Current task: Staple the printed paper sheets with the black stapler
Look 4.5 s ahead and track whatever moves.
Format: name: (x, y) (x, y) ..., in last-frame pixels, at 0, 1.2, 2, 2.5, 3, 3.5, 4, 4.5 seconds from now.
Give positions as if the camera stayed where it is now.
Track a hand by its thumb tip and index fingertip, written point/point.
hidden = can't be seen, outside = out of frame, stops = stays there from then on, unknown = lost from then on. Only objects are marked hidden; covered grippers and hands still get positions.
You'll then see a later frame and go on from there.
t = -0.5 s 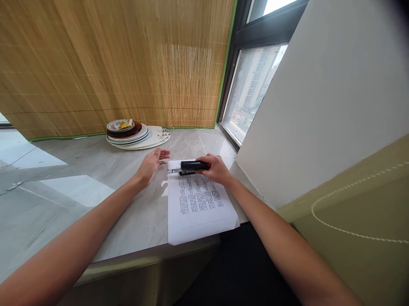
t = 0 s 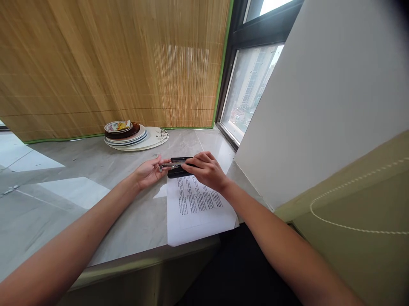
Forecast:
left hand: (163, 156)/(173, 156) (173, 166)/(166, 160) (157, 160)/(163, 158) (158, 160)/(163, 160) (162, 154)/(158, 153) (172, 165)/(174, 164) (173, 167)/(174, 166) (168, 169)/(167, 168)
right hand: (192, 167)/(180, 169) (175, 169)/(165, 169) (214, 152)/(213, 153) (221, 147)/(219, 147) (204, 155)/(200, 151) (204, 159)/(197, 153) (202, 158)/(196, 154) (190, 171)/(185, 163)

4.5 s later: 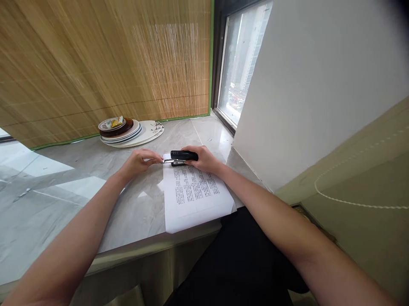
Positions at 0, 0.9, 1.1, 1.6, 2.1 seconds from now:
black stapler: (184, 158) (225, 148) (224, 155) (214, 161) (212, 163)
printed paper sheets: (196, 190) (193, 187) (181, 191) (179, 195) (179, 195)
left hand: (163, 161)/(163, 161) (191, 183)/(197, 175) (190, 182)/(193, 175) (191, 190)/(204, 175) (191, 190)/(204, 175)
right hand: (185, 162)/(179, 153) (222, 152)/(220, 144) (222, 159)/(217, 150) (209, 163)/(201, 156) (207, 165)/(197, 161)

